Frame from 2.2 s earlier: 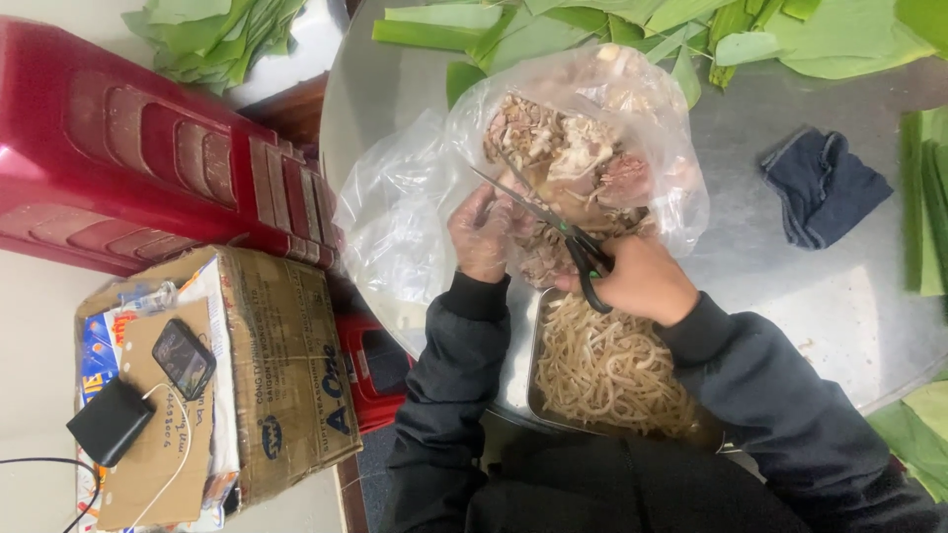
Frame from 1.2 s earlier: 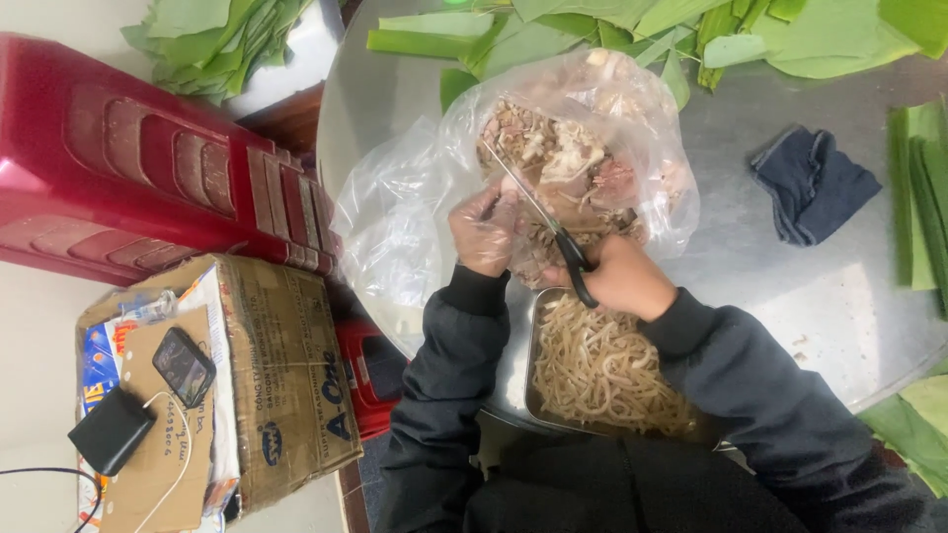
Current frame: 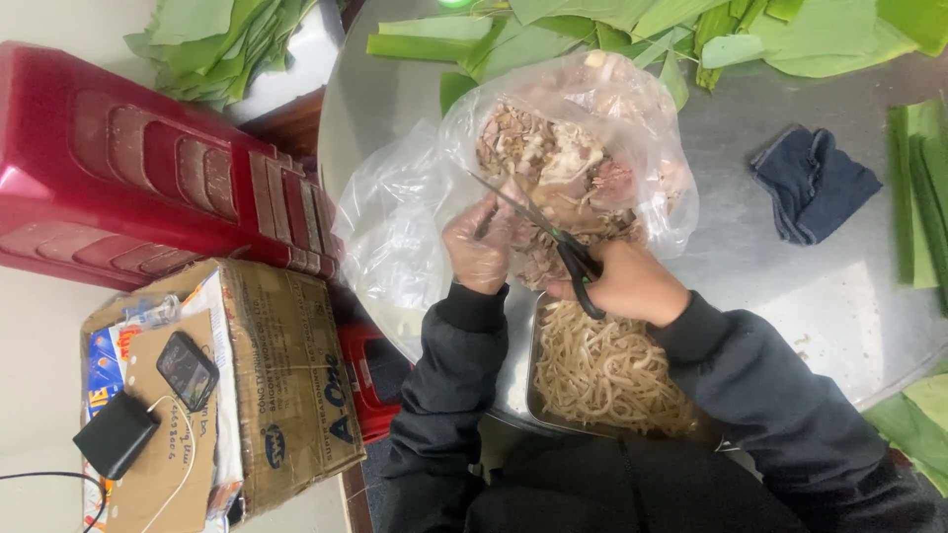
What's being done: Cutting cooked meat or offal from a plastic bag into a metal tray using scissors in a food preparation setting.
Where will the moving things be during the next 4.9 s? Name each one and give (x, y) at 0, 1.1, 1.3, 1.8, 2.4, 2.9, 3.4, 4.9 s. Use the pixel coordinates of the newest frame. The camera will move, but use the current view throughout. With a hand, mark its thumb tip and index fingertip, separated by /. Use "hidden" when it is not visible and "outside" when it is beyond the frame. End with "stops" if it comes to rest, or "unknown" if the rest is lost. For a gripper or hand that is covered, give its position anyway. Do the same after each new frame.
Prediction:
small piece of cooked meat: (507, 206) (515, 204) (526, 204) (508, 201) (519, 206) stops
left hand: (516, 205)/(508, 189) (523, 204)/(522, 194) (533, 210)/(532, 196) (517, 209)/(507, 193) (523, 206)/(523, 205) (510, 209)/(506, 196) (523, 206)/(520, 199) (529, 216)/(517, 202)
right hand: (540, 295)/(589, 299) (547, 284)/(591, 304) (540, 276)/(587, 296) (555, 294)/(600, 297) (553, 305)/(599, 302) (553, 302)/(599, 318) stops

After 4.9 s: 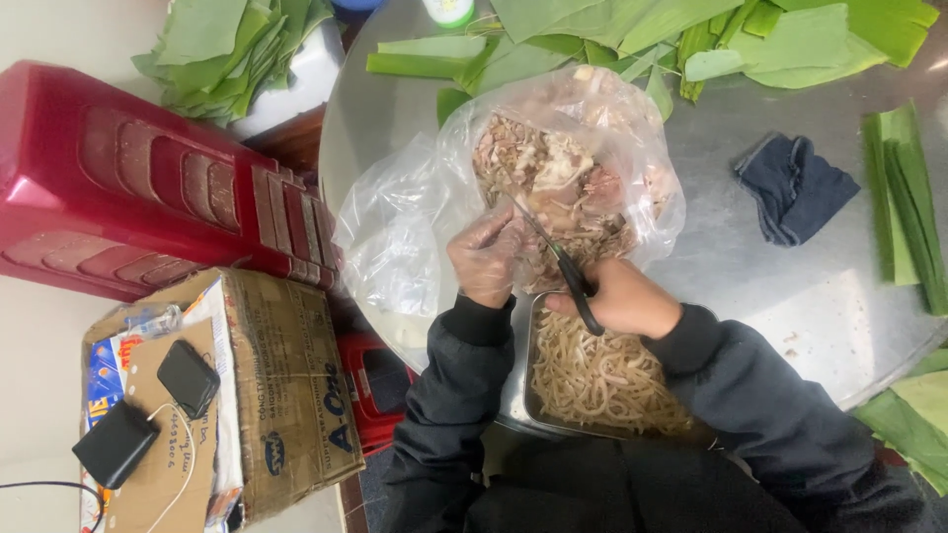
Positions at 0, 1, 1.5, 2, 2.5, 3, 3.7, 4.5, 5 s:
left hand: (523, 220)/(512, 207) (525, 216)/(517, 200) (519, 219)/(508, 209) (518, 207)/(508, 198) (515, 211)/(502, 198) (515, 207)/(504, 196) (515, 204)/(509, 195) (505, 196)/(498, 185) (512, 219)/(499, 206)
right hand: (541, 306)/(587, 320) (548, 290)/(578, 309) (540, 307)/(578, 317) (550, 301)/(590, 314) (548, 307)/(574, 307) (545, 303)/(580, 316) (541, 296)/(583, 315) (549, 278)/(578, 294) (539, 307)/(580, 310)

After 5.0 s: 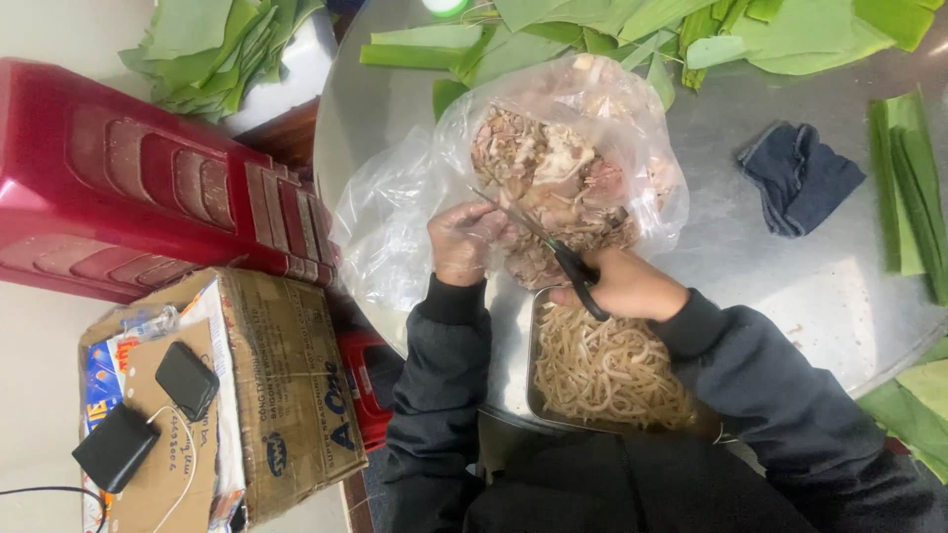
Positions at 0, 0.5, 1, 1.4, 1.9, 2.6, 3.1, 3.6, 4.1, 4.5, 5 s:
small piece of cooked meat: (504, 215) (507, 214) (506, 217) (500, 211) (507, 207) (507, 212) (506, 214) (485, 205) (492, 219) (489, 220) (498, 218)
left hand: (512, 214)/(499, 201) (513, 204)/(500, 193) (516, 205)/(503, 195) (513, 202)/(501, 192) (518, 198)/(497, 182) (509, 204)/(486, 188) (512, 204)/(490, 190) (487, 198)/(460, 179) (506, 211)/(483, 200) stops

